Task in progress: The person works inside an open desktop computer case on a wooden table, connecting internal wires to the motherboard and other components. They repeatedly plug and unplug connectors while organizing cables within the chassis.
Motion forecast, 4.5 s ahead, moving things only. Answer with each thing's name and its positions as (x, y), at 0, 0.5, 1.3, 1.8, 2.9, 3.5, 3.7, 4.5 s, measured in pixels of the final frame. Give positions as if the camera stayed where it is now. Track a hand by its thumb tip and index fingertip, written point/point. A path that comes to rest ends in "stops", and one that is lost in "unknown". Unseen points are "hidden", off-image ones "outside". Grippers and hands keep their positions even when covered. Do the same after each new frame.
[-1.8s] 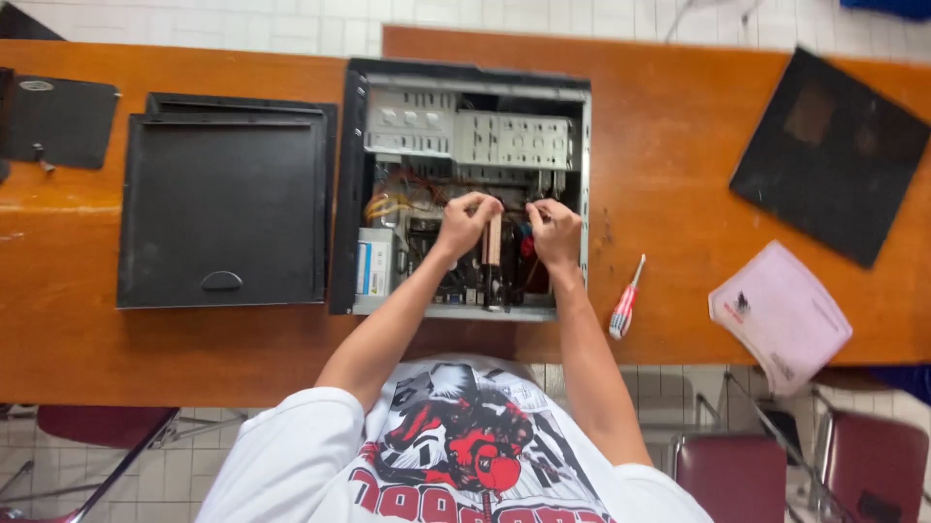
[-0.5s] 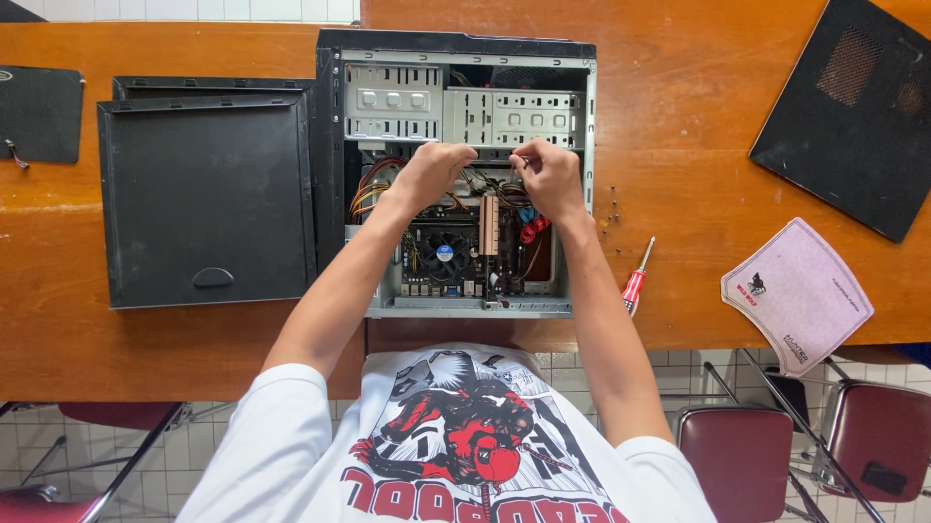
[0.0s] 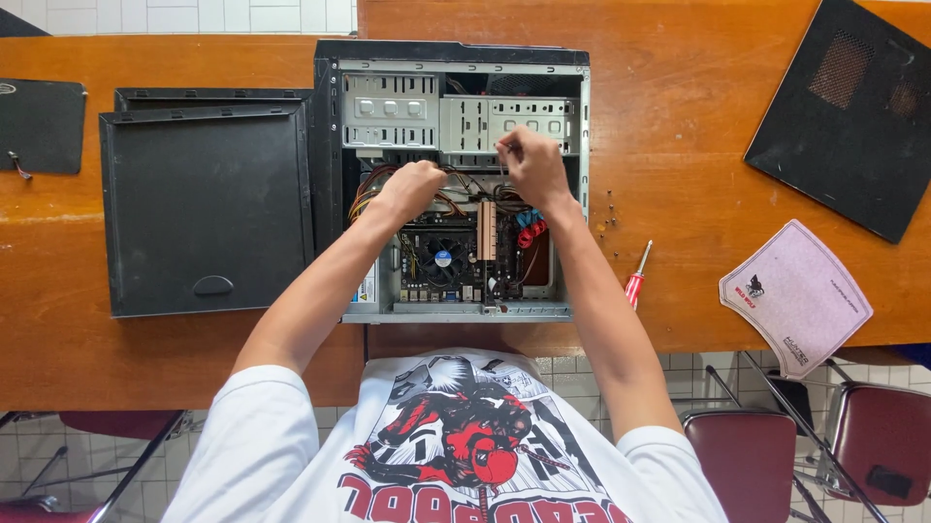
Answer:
bundle of thin connector wires: (473, 177) (477, 177) (479, 156) (488, 153) (481, 158) (476, 154) (472, 159) (474, 168)
left hand: (431, 186)/(435, 188) (447, 167)/(450, 167) (477, 155)/(481, 151) (470, 155)/(471, 137) (482, 159)/(487, 157) (479, 153)/(483, 154) (479, 155)/(482, 154) (470, 155)/(475, 159)
right hand: (496, 147)/(496, 149) (524, 154)/(527, 152) (483, 156)/(472, 154) (488, 135)/(483, 137) (484, 154)/(475, 147) (483, 175)/(479, 146) (475, 170)/(473, 166) (475, 173)/(471, 175)

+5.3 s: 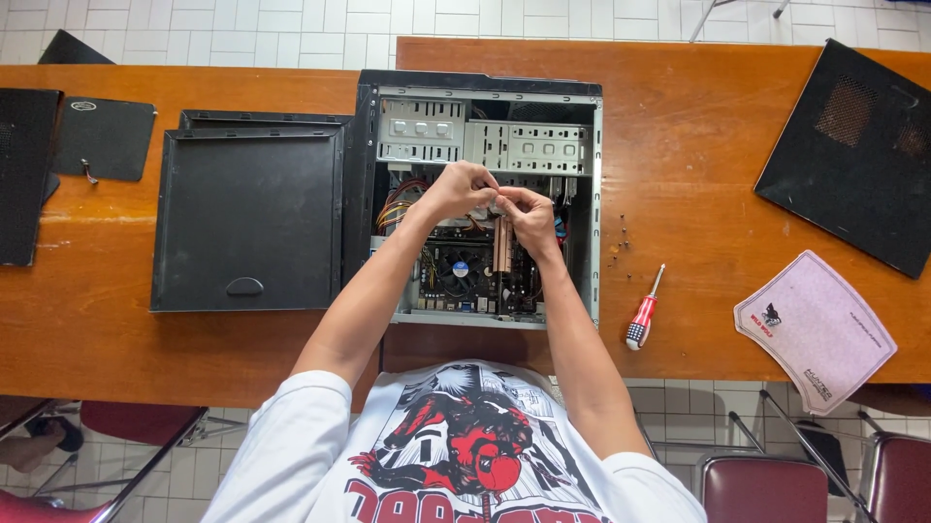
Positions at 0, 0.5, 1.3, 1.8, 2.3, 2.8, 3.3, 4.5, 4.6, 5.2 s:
bundle of thin connector wires: (496, 195) (498, 189) (497, 187) (492, 192) (487, 194) (490, 191) (493, 188) (470, 200) stops
left hand: (493, 196)/(499, 189) (494, 190)/(497, 183) (497, 185)/(499, 178) (492, 187)/(494, 182) (484, 176)/(488, 165) (490, 174)/(498, 169) (491, 179)/(502, 169) (474, 190)/(475, 193) (464, 188)/(468, 189) (454, 195)/(455, 194)
right hand: (490, 194)/(492, 186) (491, 191)/(493, 184) (492, 190)/(497, 181) (483, 192)/(487, 188) (499, 183)/(499, 183) (497, 182)/(497, 184) (498, 179)/(498, 182) (549, 185)/(553, 176) (575, 209)/(576, 203) (576, 266)/(588, 243)

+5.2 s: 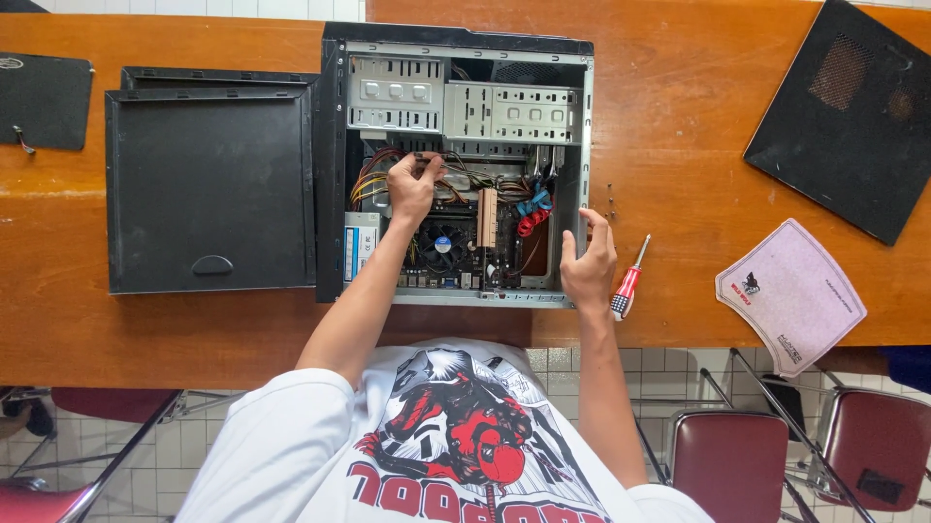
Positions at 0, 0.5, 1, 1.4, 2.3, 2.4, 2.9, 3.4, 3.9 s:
bundle of thin connector wires: (454, 169) (455, 168) (464, 168) (465, 167) (469, 168) (474, 166) (480, 162) (481, 167) (479, 171)
left hand: (439, 157)/(439, 155) (444, 159)/(442, 155) (443, 161)/(440, 150) (423, 162)/(437, 154) (462, 175)/(465, 172) (456, 175)/(461, 171) (469, 177)/(467, 163) (456, 168)/(457, 168) (454, 166)/(458, 169)
right hand: (569, 232)/(582, 207) (521, 200)/(521, 191) (486, 173)/(481, 175) (493, 170)/(495, 173) (480, 172)/(479, 169) (488, 164)/(488, 161) (492, 164)/(490, 155) (509, 149)/(505, 148) (504, 151)/(504, 148)

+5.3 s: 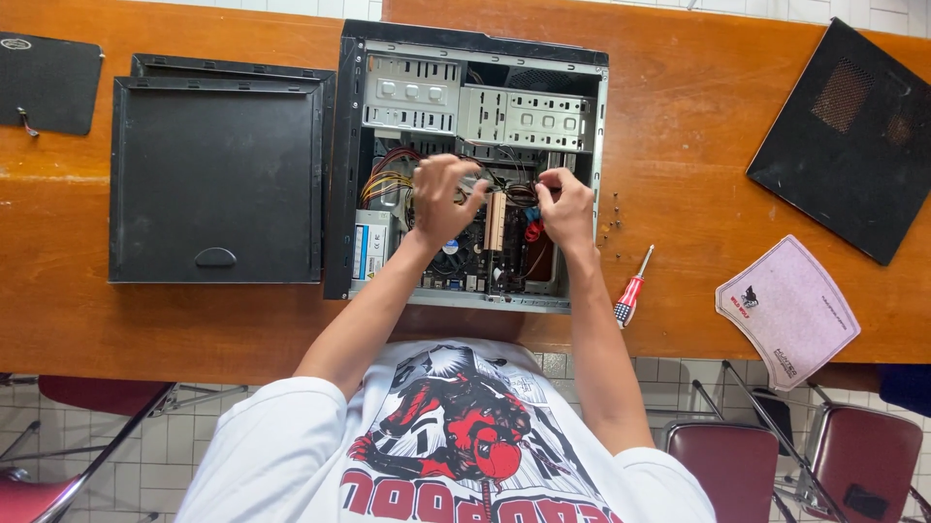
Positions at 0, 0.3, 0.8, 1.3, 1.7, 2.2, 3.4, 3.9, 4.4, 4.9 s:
bundle of thin connector wires: (509, 177) (521, 183) (518, 174) (501, 172) (493, 169) (507, 169) (504, 173) (495, 172) (493, 177) (483, 165)
left hand: (488, 180)/(481, 167) (516, 178)/(520, 172) (532, 178)/(524, 178) (496, 162)/(485, 171) (479, 160)/(476, 167) (511, 170)/(506, 172) (498, 171)/(499, 177) (497, 168)/(502, 166) (484, 163)/(485, 160) (475, 173)/(475, 164)
right hand: (538, 186)/(539, 177) (522, 213)/(527, 179) (515, 210)/(521, 210) (523, 217)/(529, 220) (529, 216)/(536, 214) (526, 214)/(524, 211) (522, 209)/(520, 208) (523, 201)/(520, 203) (524, 201)/(527, 194) (548, 231)/(546, 235)

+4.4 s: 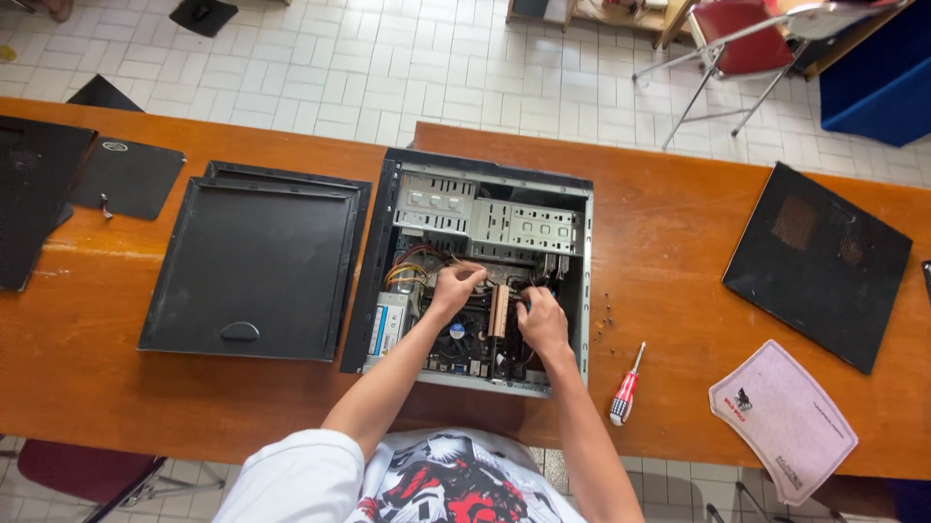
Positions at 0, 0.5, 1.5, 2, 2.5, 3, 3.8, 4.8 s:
bundle of thin connector wires: (492, 282) (483, 272) (480, 249) stops
left hand: (484, 270)/(485, 267) (476, 278)/(476, 270) (465, 352)/(463, 334) (453, 331)/(450, 325) (432, 332)/(427, 329) (440, 360)/(430, 345) (446, 364)/(440, 345) (444, 363)/(439, 343)
right hand: (520, 305)/(522, 298) (541, 333)/(540, 336) (543, 347)/(541, 355) (518, 355)/(522, 363) (511, 374)/(516, 364) (514, 367)/(509, 365) (516, 369)/(515, 363) (560, 279)/(571, 272)

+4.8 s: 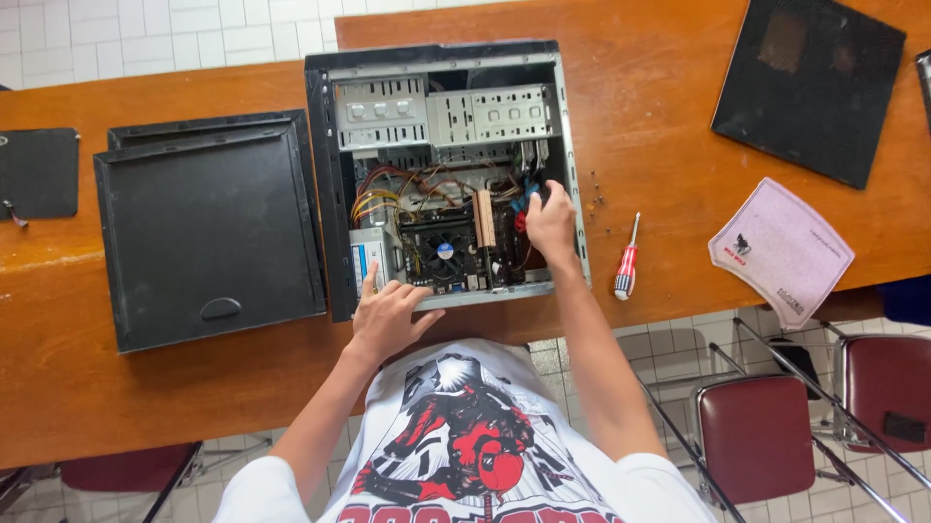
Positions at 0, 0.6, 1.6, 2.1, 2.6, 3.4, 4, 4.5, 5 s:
bundle of thin connector wires: (454, 183) (454, 183) (433, 180) (450, 176) (469, 200) (463, 199) (462, 199) (460, 200) (431, 196)
left hand: (439, 313)/(429, 294) (442, 316)/(432, 297) (445, 319)/(430, 298) (460, 271)/(459, 254) (475, 209)/(473, 200) (466, 202)/(468, 188) (465, 202)/(465, 199) (460, 202)/(464, 195) (416, 203)/(419, 196)
right hand: (537, 195)/(548, 184) (543, 192)/(545, 192) (448, 183)/(441, 176) (467, 173)/(472, 170) (473, 209)/(472, 206) (474, 204)/(470, 217) (472, 206)/(472, 204) (478, 195)/(473, 192) (471, 210)/(460, 196)

